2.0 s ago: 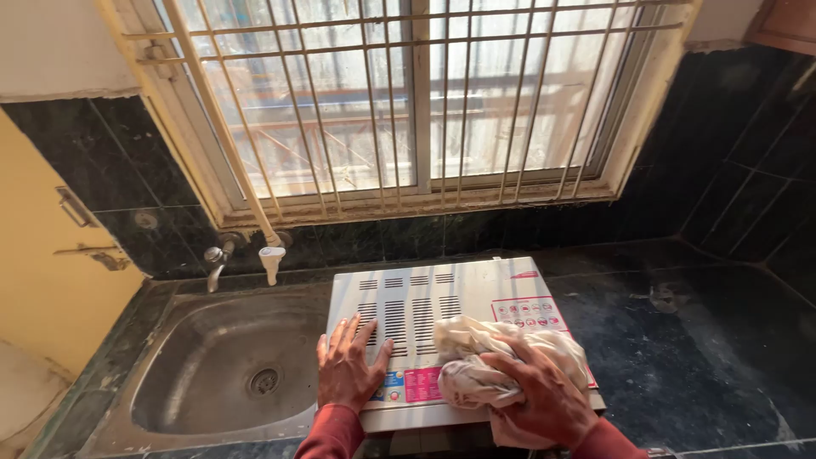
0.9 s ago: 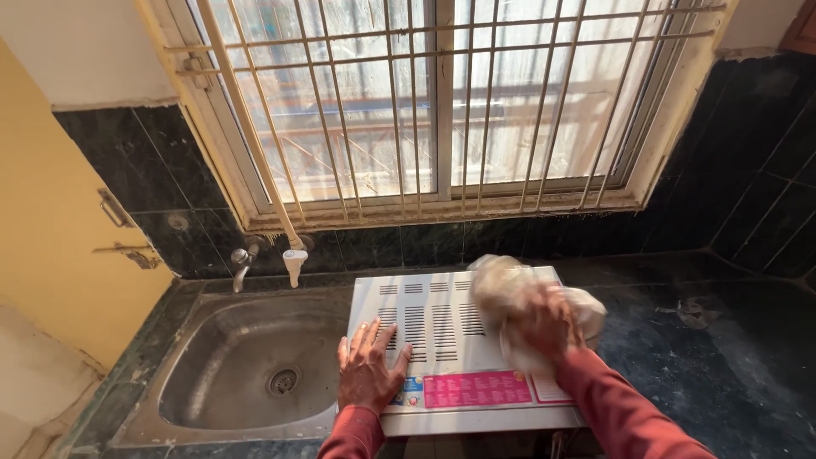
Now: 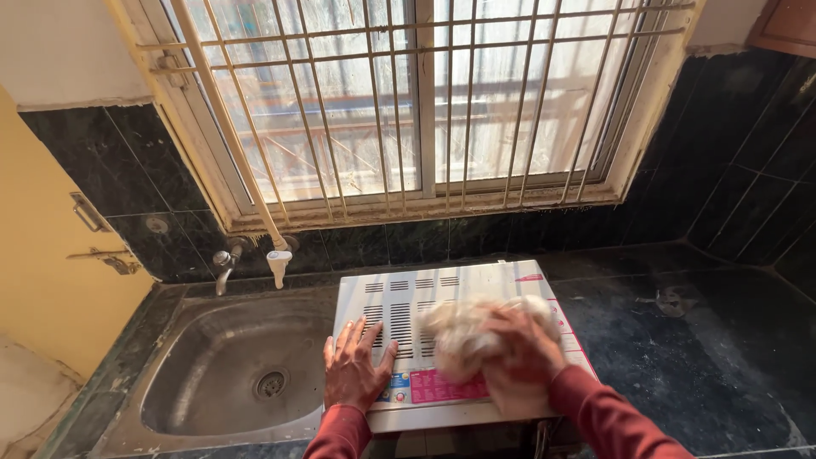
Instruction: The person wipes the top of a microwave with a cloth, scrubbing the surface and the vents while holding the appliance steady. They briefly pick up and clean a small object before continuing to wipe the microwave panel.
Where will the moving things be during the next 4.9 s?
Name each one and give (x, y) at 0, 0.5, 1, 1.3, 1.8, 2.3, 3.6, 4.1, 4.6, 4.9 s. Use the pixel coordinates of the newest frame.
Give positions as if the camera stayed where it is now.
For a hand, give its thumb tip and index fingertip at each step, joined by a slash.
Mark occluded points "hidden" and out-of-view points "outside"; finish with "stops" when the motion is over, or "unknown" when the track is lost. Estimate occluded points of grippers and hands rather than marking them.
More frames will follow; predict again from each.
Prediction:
off-white cloth: (487, 347) (443, 348) (361, 320) (418, 338) (377, 337) (360, 328) (531, 344) (484, 356) (505, 333) (508, 323)
left hand: (395, 344)/(378, 324) (469, 395)/(446, 299) (387, 324)/(384, 301) (417, 353)/(422, 322) (388, 363)/(391, 324) (388, 353)/(373, 312) (455, 333)/(436, 307) (408, 350)/(398, 333) stops
right hand: (483, 371)/(479, 334) (448, 355)/(442, 280) (536, 361)/(529, 330) (536, 359)/(532, 332) (536, 360)/(533, 332) (536, 360)/(537, 334) (551, 373)/(555, 343) (505, 398)/(482, 343) (509, 347)/(492, 317) (499, 342)/(517, 306)

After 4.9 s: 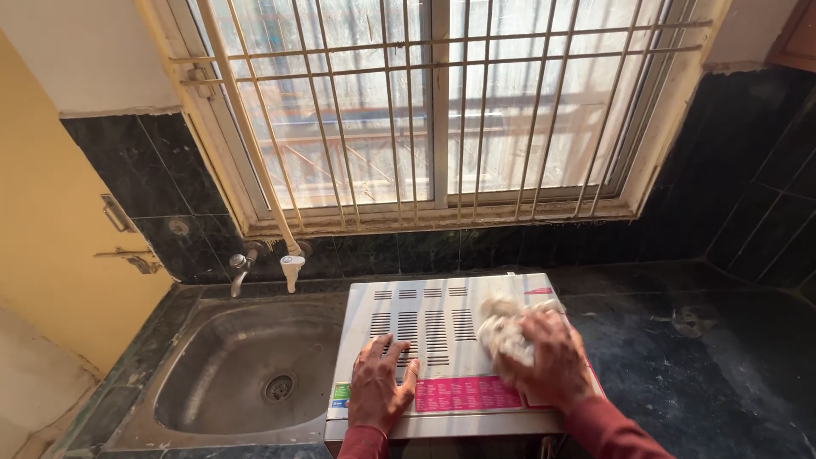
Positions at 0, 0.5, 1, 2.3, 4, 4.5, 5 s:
off-white cloth: (516, 337) (501, 346) (520, 342) (514, 318) (519, 345) stops
left hand: (414, 361)/(404, 343) (413, 357)/(403, 341) (416, 344)/(399, 326) (414, 343)/(397, 323) unknown
right hand: (507, 355)/(526, 320) (495, 364)/(505, 328) (511, 361)/(530, 328) (500, 332)/(516, 309) unknown

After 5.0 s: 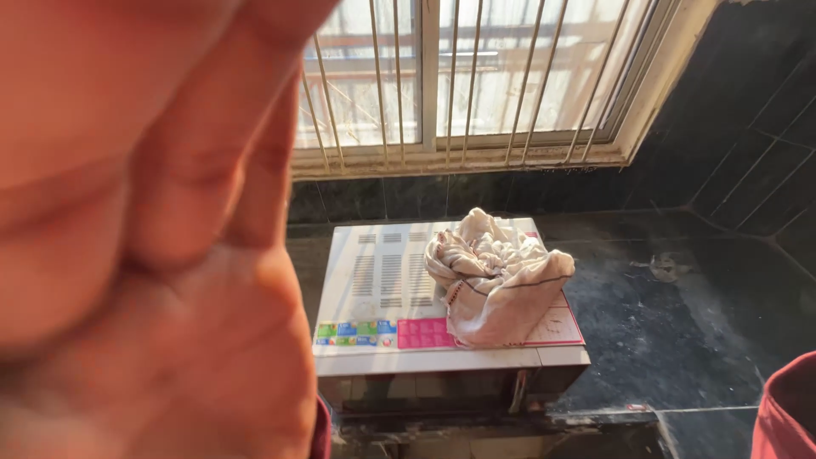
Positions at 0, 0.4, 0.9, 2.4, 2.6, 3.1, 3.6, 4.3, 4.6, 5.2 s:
off-white cloth: (497, 278) (497, 278) (505, 247) (514, 256) (476, 285) (464, 295) (411, 286) (384, 286) (365, 251) (404, 264)
left hand: (269, 325)/outside (410, 246)/(384, 198) (396, 287)/(375, 261) (396, 289)/(375, 263) (395, 289)/(375, 263) (395, 289)/(376, 262) (380, 287)/(364, 257) (409, 313)/(385, 267) (395, 282)/(360, 247) (419, 286)/(397, 254)
right hand: (672, 293)/(713, 163) (471, 288)/(489, 225) (479, 283)/(495, 257) (500, 276)/(504, 256) (480, 313)/(475, 275) (478, 313)/(468, 279) (425, 295)/(420, 265) (423, 286)/(415, 246) (498, 281)/(498, 261) (500, 285)/(502, 266)

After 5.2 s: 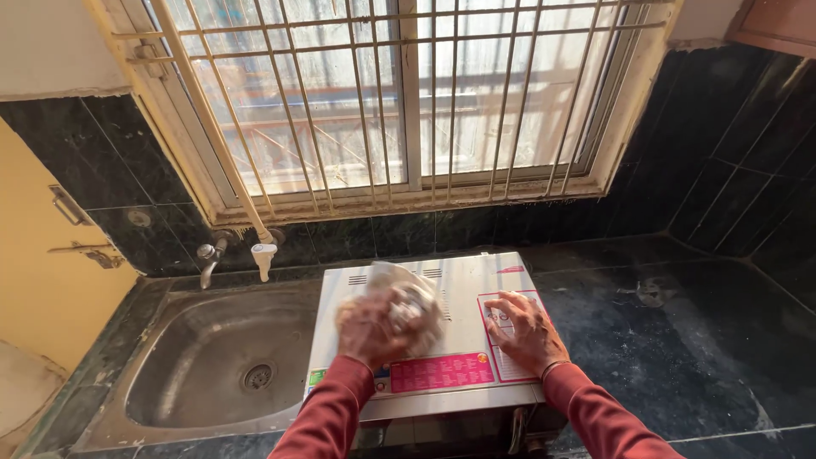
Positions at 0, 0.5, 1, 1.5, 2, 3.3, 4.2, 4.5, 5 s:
off-white cloth: (393, 311) (412, 312) (417, 335) (401, 323) (382, 310) (349, 317) (488, 339) (495, 308) (501, 296)
left hand: (410, 331)/(387, 299) (411, 329)/(392, 296) (398, 337)/(386, 302) (412, 344)/(405, 300) (408, 328)/(385, 300) (383, 344)/(373, 306) (507, 351)/(454, 286) (409, 327)/(398, 298) (397, 337)/(383, 311)
right hand: (489, 325)/(490, 306) (490, 327)/(490, 307) (490, 325)/(490, 306) (490, 327)/(491, 306) (490, 327)/(491, 305) (490, 327)/(488, 304) (482, 365)/(477, 306) (488, 325)/(500, 297) (497, 309)/(505, 286)

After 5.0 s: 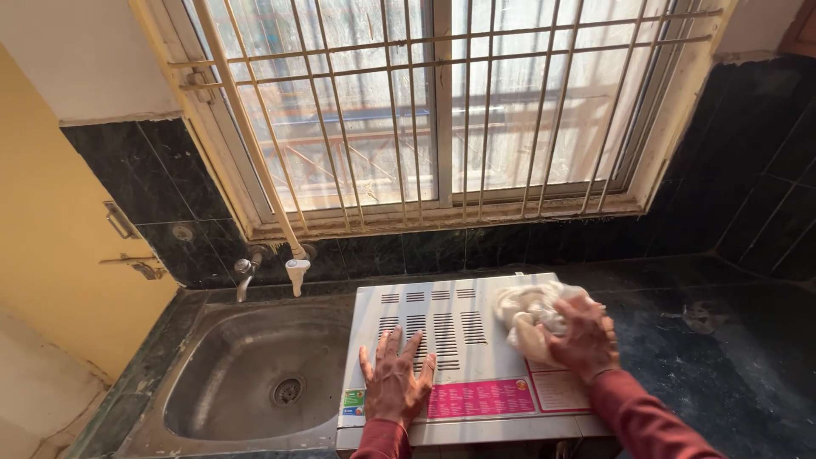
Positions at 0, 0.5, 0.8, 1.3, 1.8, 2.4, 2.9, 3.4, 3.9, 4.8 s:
off-white cloth: (539, 317) (547, 315) (509, 349) (474, 340) (516, 336) (511, 353) (486, 372) (514, 364) (505, 315) (421, 343)
right hand: (535, 331)/(543, 308) (531, 336)/(536, 313) (523, 372)/(516, 327) (470, 361)/(484, 343) (525, 348)/(515, 337) (509, 375)/(507, 347) (489, 403)/(479, 383) (515, 399)/(505, 375) (502, 338)/(502, 301) (492, 347)/(487, 313)

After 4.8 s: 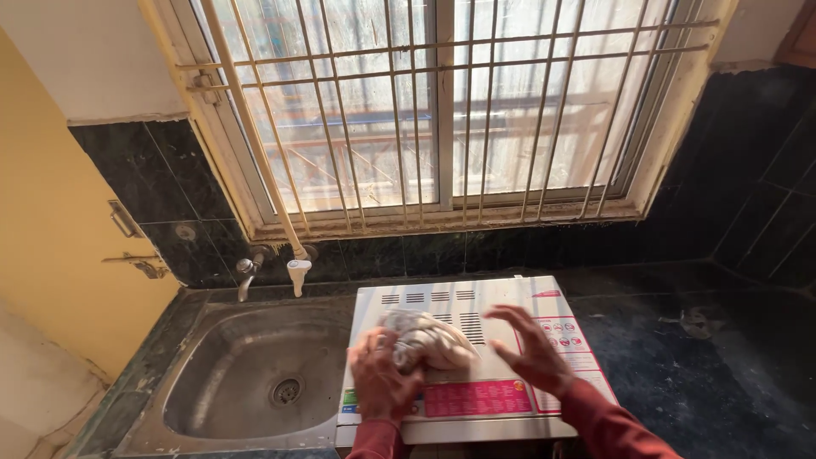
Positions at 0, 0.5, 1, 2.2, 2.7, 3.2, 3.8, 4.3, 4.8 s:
off-white cloth: (421, 344) (443, 342) (442, 344) (436, 364) (418, 354) (364, 346) (531, 349) (508, 337) (490, 348)
left hand: (424, 370)/(405, 334) (431, 368)/(438, 339) (456, 354)/(445, 316) (429, 380)/(442, 340) (427, 392)/(428, 334) (385, 361)/(378, 336) (526, 369)/(507, 294) (445, 360)/(436, 332) (445, 360)/(434, 336)
right hand: (491, 349)/(486, 315) (523, 351)/(520, 339) (525, 352)/(522, 341) (524, 354)/(523, 343) (523, 354)/(521, 343) (525, 353)/(523, 343) (517, 379)/(517, 325) (519, 359)/(532, 321) (496, 370)/(494, 339)

